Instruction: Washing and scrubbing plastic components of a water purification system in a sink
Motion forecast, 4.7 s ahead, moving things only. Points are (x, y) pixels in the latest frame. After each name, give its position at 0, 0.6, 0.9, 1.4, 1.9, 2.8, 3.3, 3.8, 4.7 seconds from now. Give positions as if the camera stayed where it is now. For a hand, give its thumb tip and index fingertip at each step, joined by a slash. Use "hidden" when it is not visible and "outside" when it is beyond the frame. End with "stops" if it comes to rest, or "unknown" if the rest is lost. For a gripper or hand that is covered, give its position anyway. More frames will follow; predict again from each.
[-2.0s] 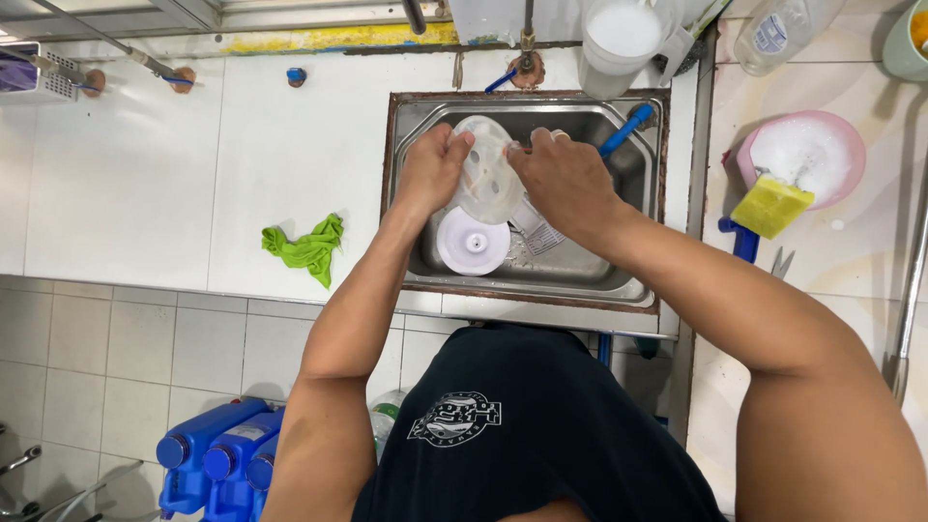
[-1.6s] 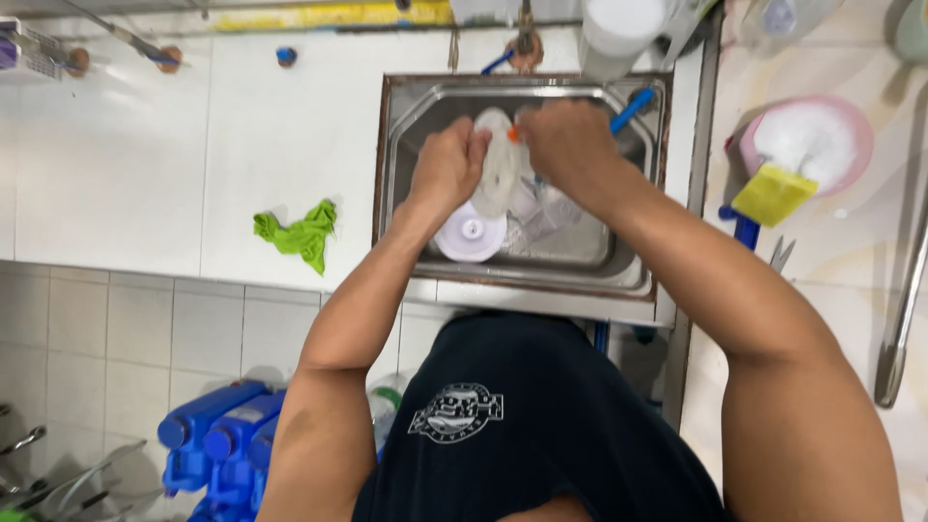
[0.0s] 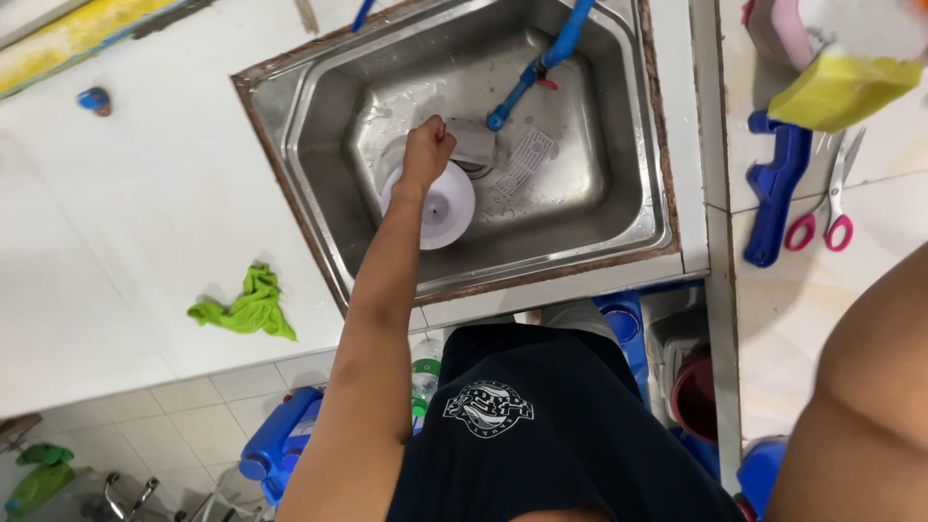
orange and green scrub brush: hidden (477, 188) (448, 257) (441, 160) (378, 265) outside outside (495, 89) (391, 150)
white rectangular plastic tray: (470, 146) (435, 244) (409, 233) (372, 268) (334, 242) (393, 211) (489, 152) (474, 197) (405, 267)
left hand: (443, 136)/(437, 142) (411, 269)/(397, 208) (371, 210)/(406, 186) (328, 202)/(426, 191) (313, 186)/(380, 178) (353, 165)/(407, 156) (426, 109)/(499, 92) (421, 121)/(472, 115) (352, 174)/(408, 168)

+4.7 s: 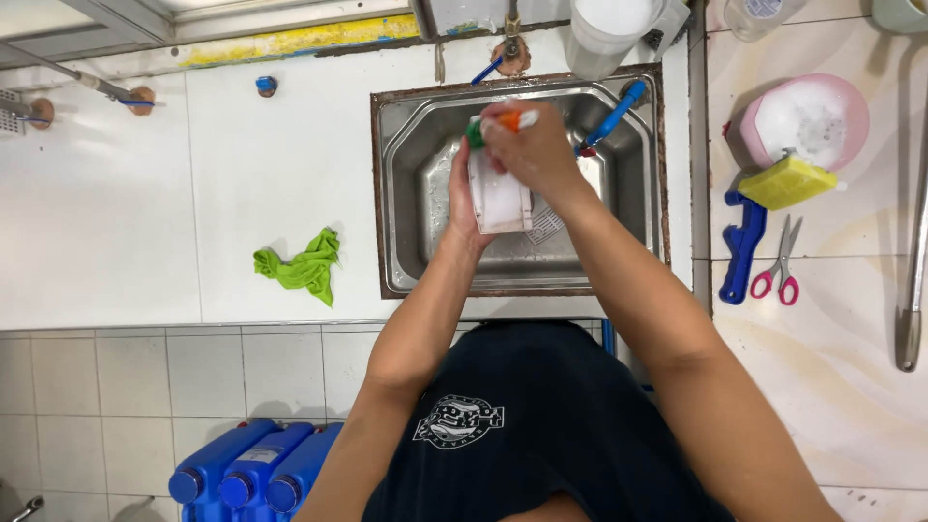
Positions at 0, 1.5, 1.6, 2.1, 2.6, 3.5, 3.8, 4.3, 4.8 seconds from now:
orange and green scrub brush: (505, 123) (471, 177) (471, 191) (473, 198) (482, 191) (477, 183) (483, 194) (551, 156) hidden
white rectangular plastic tray: (500, 188) (459, 136) (453, 138) (457, 151) (458, 158) (439, 150) (438, 148) (452, 137) (501, 149)
left hand: (466, 141)/(504, 147) (421, 126)/(471, 112) (417, 123)/(467, 107) (419, 134)/(463, 129) (437, 143)/(441, 159) (440, 118)/(444, 107) (440, 111)/(449, 108) (437, 107)/(441, 101) (486, 126)/(506, 128)
right hand: (489, 128)/(488, 132) (449, 187)/(448, 191) (448, 190)/(446, 193) (452, 202)/(455, 209) (455, 205)/(454, 211) (454, 191)/(451, 192) (465, 198)/(461, 189) (542, 171)/(547, 162) (794, 144)/(838, 129)

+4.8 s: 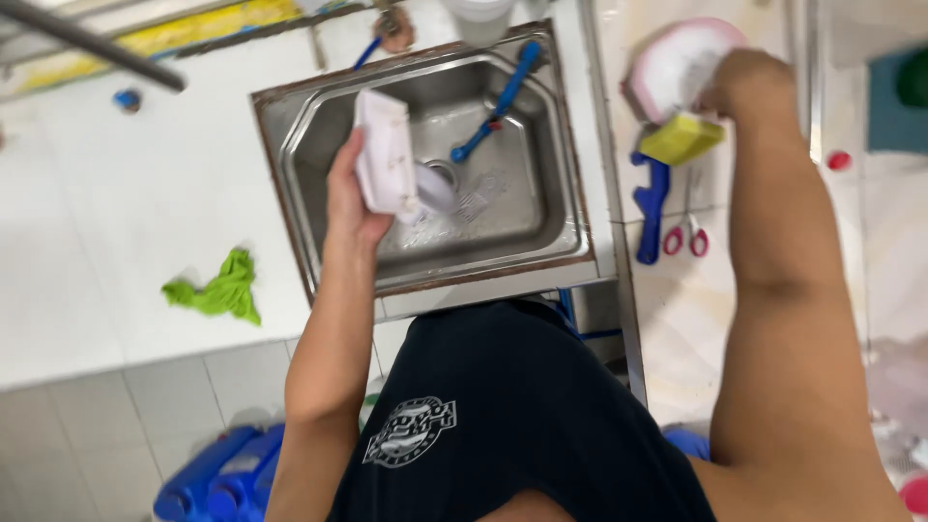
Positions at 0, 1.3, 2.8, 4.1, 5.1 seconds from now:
orange and green scrub brush: hidden (395, 195) (401, 216) (417, 199) (387, 180)
white rectangular plastic tray: (386, 154) (329, 152) (375, 182) (387, 197) (376, 186)
left hand: (360, 133)/(388, 128) (315, 137)/(326, 129) (372, 151)/(381, 151) (382, 165)/(387, 179) (378, 169)/(382, 159)
right hand: (697, 96)/(737, 75) (393, 214)/(377, 197) (405, 214)/(393, 194) (421, 207)/(418, 201) (392, 192)/(393, 188)

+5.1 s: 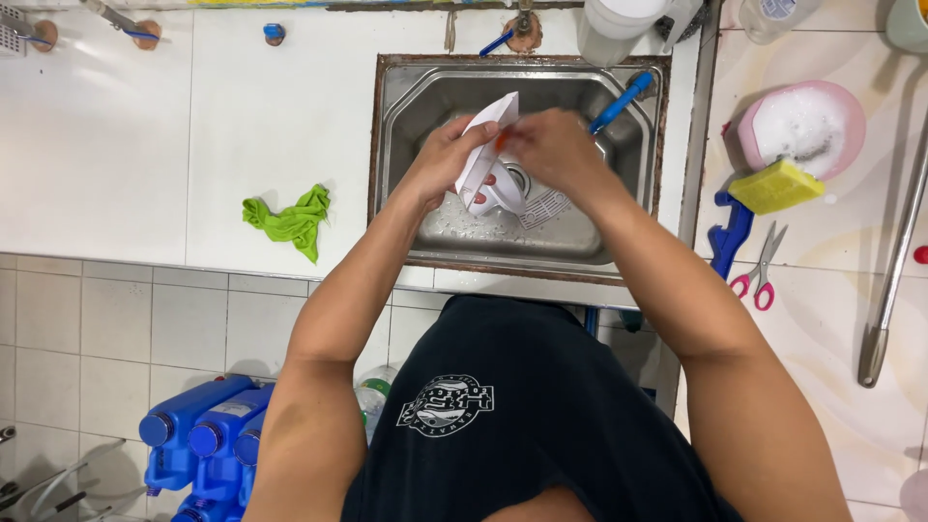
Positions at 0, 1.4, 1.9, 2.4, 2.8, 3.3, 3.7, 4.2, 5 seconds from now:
orange and green scrub brush: (502, 141) hidden (491, 120) (520, 156) (549, 134) (544, 130) (555, 143) (832, 99) (708, 95)
white rectangular plastic tray: (487, 145) (382, 144) (451, 107) (488, 143) (478, 146) (472, 149) (488, 158) (514, 159) (540, 143)
left hand: (500, 126)/(498, 124) (371, 124)/(395, 111) (453, 109)/(451, 79) (508, 126)/(513, 109) (489, 123)/(494, 122) (479, 120)/(485, 129) (496, 121)/(506, 157) (511, 125)/(531, 150) (530, 102)/(570, 132)

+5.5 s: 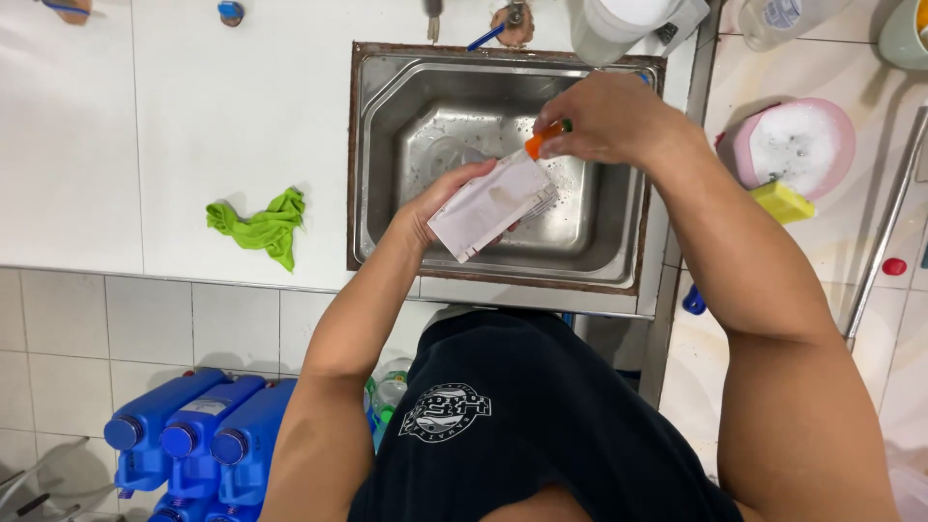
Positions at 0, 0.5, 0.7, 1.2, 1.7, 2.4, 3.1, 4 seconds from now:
orange and green scrub brush: (541, 141) (505, 151) (495, 146) (482, 142) (430, 183) (427, 173) (405, 153) (400, 136)
white rectangular plastic tray: (490, 204) (465, 212) (454, 206) (472, 170) (442, 146) (441, 142) (405, 125) (388, 138)
left hand: (494, 162)/(521, 185) (465, 171)/(495, 200) (457, 167)/(491, 204) (442, 136)/(475, 140) (377, 128)/(442, 108) (379, 125)/(440, 104) (364, 115)/(422, 105) (341, 120)/(396, 103)
right hand: (540, 151)/(542, 137) (502, 160)/(507, 151) (491, 157)/(498, 140) (486, 162)/(484, 140) (432, 195)/(429, 172) (429, 190)/(430, 162) (383, 163)/(381, 151) (376, 142)/(393, 100)

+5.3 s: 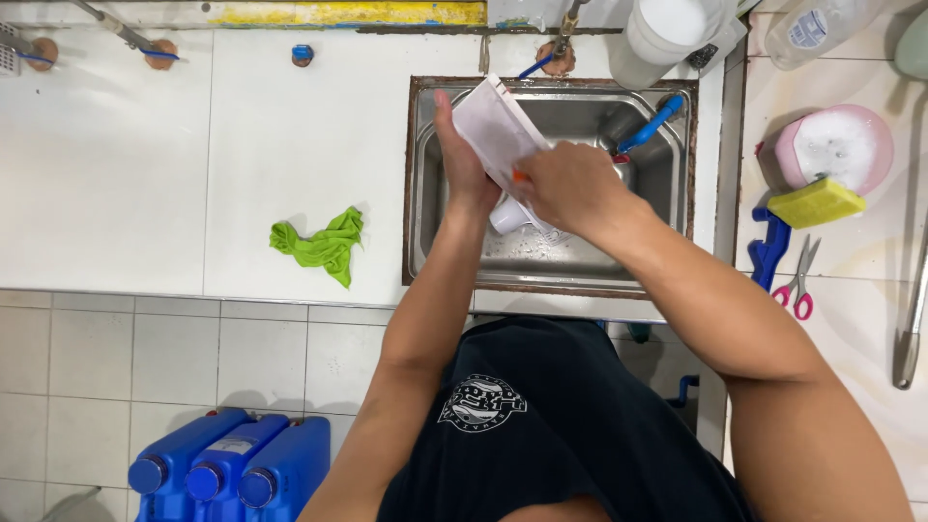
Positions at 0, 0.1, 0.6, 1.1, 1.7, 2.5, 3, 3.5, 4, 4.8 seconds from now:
orange and green scrub brush: (519, 175) (516, 169) (505, 181) (516, 186) (511, 178) (504, 166) (516, 172) (536, 196) (515, 187) (496, 150)
white rectangular plastic tray: (500, 132) (497, 133) (487, 135) (479, 147) (487, 142) (496, 127) (509, 129) (493, 122) (456, 128) (484, 119)
left hand: (437, 95)/(506, 91) (435, 99)/(494, 90) (420, 105)/(491, 92) (409, 127)/(465, 106) (436, 114)/(508, 106) (446, 85)/(517, 86) (459, 78)/(483, 74) (425, 76)/(504, 63) (373, 88)/(455, 75) (427, 88)/(471, 75)
right hand: (509, 185)/(533, 184) (518, 172)/(538, 188) (505, 190)/(509, 189) (514, 192)/(519, 193) (530, 176)/(529, 190) (503, 178)/(503, 158) (514, 178)/(511, 161) (529, 207)/(531, 196) (505, 192)/(514, 192) (489, 154)/(515, 166)

